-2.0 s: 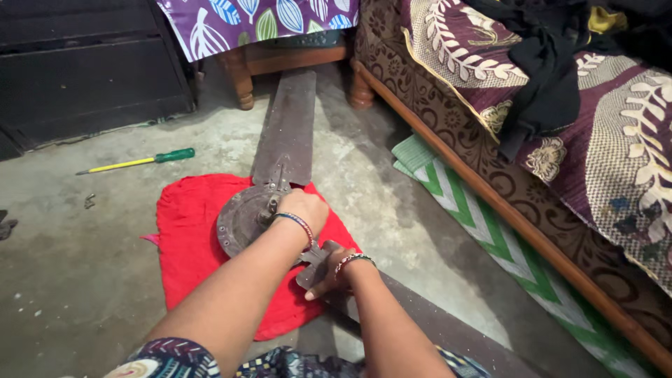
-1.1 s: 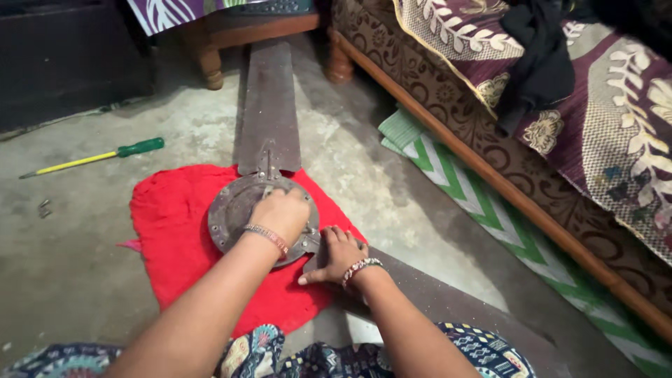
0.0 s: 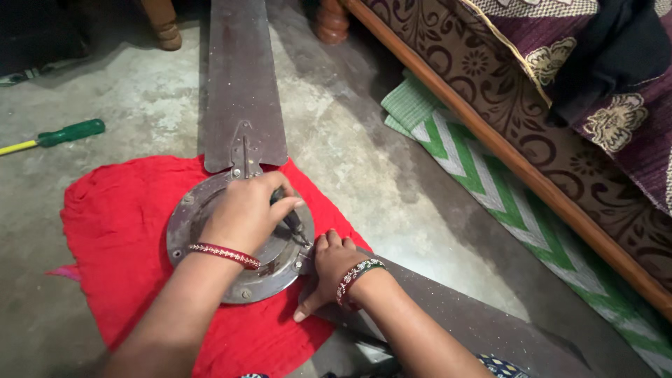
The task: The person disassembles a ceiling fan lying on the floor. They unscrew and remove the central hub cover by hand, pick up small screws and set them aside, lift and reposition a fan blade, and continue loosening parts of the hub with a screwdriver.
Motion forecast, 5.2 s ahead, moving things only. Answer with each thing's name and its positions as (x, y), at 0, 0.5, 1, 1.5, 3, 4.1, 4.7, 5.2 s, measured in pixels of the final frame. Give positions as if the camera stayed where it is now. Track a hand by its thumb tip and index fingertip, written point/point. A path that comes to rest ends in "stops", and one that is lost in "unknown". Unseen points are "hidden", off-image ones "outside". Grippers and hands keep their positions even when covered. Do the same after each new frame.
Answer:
black-handled screwdriver: (290, 217) (297, 225) (301, 227) (298, 216) (308, 212) (305, 206) (313, 220) (306, 218)
left hand: (299, 202)/(288, 194) (293, 211)/(312, 196) (307, 212)/(315, 197) (310, 210)/(307, 190) (273, 245)/(265, 191) (315, 207)/(327, 175) (321, 205)/(325, 188) (325, 210)/(341, 189)
right hand: (305, 326)/(326, 238) (320, 309)/(333, 244) (318, 307)/(332, 245) (319, 275)/(323, 241) (301, 223)/(314, 210) (313, 235)/(317, 206) (327, 306)/(332, 232) (326, 308)/(333, 234)

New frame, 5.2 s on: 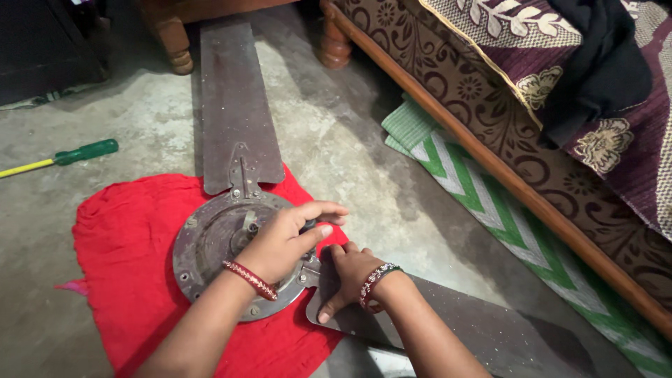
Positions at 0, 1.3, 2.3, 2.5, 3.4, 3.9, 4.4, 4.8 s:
black-handled screwdriver: (309, 235) (310, 244) (309, 233) (312, 240) (325, 273) (324, 263) (307, 218) (301, 224)
left hand: (327, 228)/(342, 207) (320, 221)/(313, 217) (316, 227)/(297, 210) (311, 225)/(292, 212) (325, 295)/(321, 258) (313, 270)/(316, 256) (325, 205)/(318, 202) (314, 199)/(318, 188)
right hand: (327, 327)/(335, 251) (322, 324)/(332, 255) (323, 321)/(331, 251) (323, 321)/(330, 252) (319, 318)/(327, 251) (315, 291)/(325, 250) (306, 245)/(305, 236) (332, 294)/(333, 248)

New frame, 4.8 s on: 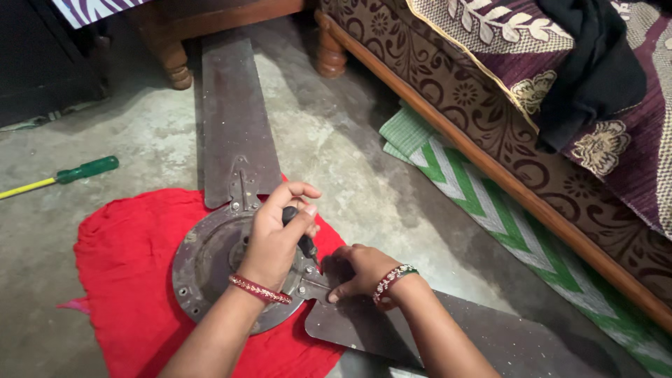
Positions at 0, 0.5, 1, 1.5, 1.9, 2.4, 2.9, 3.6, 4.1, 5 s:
black-handled screwdriver: (301, 235) (298, 240) (298, 241) (299, 240) (301, 241) (304, 249) (301, 250) hidden hidden hidden
left hand: (314, 210)/(317, 198) (315, 216)/(315, 214) (313, 216)/(314, 213) (314, 217)/(315, 215) (315, 218)/(317, 215) (314, 239)/(305, 224) (297, 246)/(290, 229) (293, 239)/(297, 220) (290, 246)/(292, 224) (282, 251)/(278, 231)
right hand: (335, 304)/(335, 257) (331, 308)/(335, 258) (331, 308)/(335, 259) (329, 307)/(334, 259) (330, 307)/(335, 260) (328, 329)/(333, 257) (322, 319)/(328, 254) (309, 319)/(317, 247) (310, 320)/(318, 249) (309, 314)/(316, 248)

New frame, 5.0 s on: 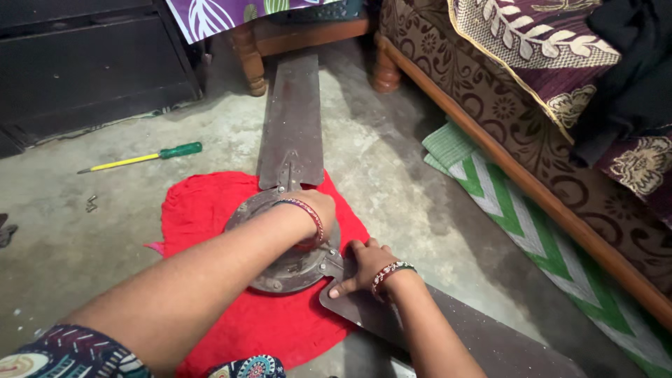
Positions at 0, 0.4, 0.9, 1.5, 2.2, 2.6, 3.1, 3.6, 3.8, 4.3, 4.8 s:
left hand: (318, 238)/(318, 221) (322, 233)/(322, 220) (324, 231)/(323, 218) (333, 246)/(328, 224) (332, 241)/(325, 229) (330, 258)/(323, 245) (347, 221)/(346, 195) (328, 235)/(337, 229) (332, 227)/(337, 220) (337, 276)/(339, 242) (328, 287)/(339, 242)
right hand: (334, 302)/(351, 246) (326, 286)/(344, 247) (324, 286)/(346, 244) (325, 288)/(344, 246) (326, 289)/(346, 248) (328, 287)/(344, 245) (349, 231)/(351, 221) (358, 236)/(362, 221) (357, 238)/(361, 225) (349, 232)/(358, 221) (358, 223)/(362, 204)

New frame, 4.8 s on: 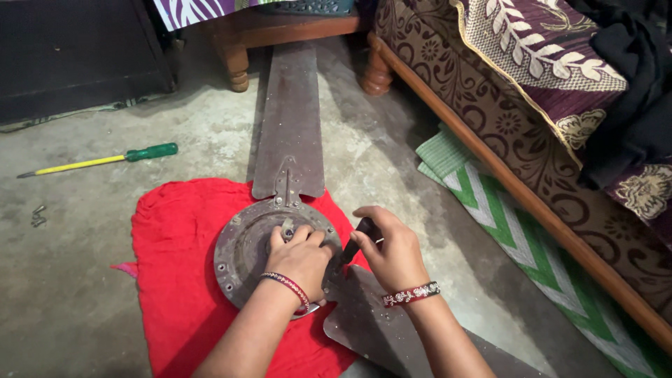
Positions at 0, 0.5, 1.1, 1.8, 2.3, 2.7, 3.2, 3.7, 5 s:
black-handled screwdriver: (356, 242) (350, 252) (351, 250) (343, 256) (356, 257) (366, 258) (360, 257) (358, 259) (337, 239)
left hand: (321, 302)/(331, 253) (321, 302)/(328, 261) (328, 266)/(335, 246) (327, 252)/(336, 244) (329, 254)/(335, 248) (325, 278)/(336, 249) (326, 286)/(336, 247) (326, 277)/(334, 238) (317, 239)/(331, 222)
right hand: (356, 236)/(360, 216) (357, 252)/(352, 235) (347, 246)/(364, 235) (350, 263)/(332, 250) (353, 231)/(353, 216) (364, 258)/(376, 250) (363, 257)/(367, 254) (363, 258)/(366, 254) (355, 252)/(342, 221)

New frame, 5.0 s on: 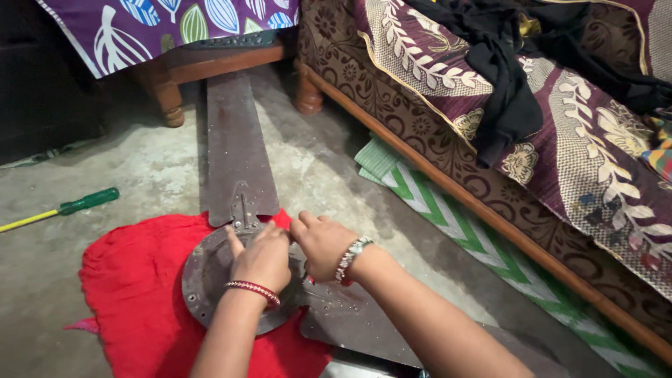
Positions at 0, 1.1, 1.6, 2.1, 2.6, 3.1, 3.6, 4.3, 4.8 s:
left hand: (279, 257)/(289, 238) (299, 260)/(298, 212) (298, 260)/(303, 214) (304, 258)/(288, 221) (298, 259)/(300, 214) (298, 256)/(298, 216) (300, 260)/(304, 218) (307, 258)/(299, 224) (308, 258)/(307, 223)
right hand: (316, 261)/(299, 235) (319, 266)/(312, 259) (307, 294)/(303, 277) (307, 331)/(304, 271) (313, 339)/(304, 280) (312, 339)/(303, 280) (313, 339)/(303, 283) (309, 318)/(303, 274) (316, 263)/(310, 253)

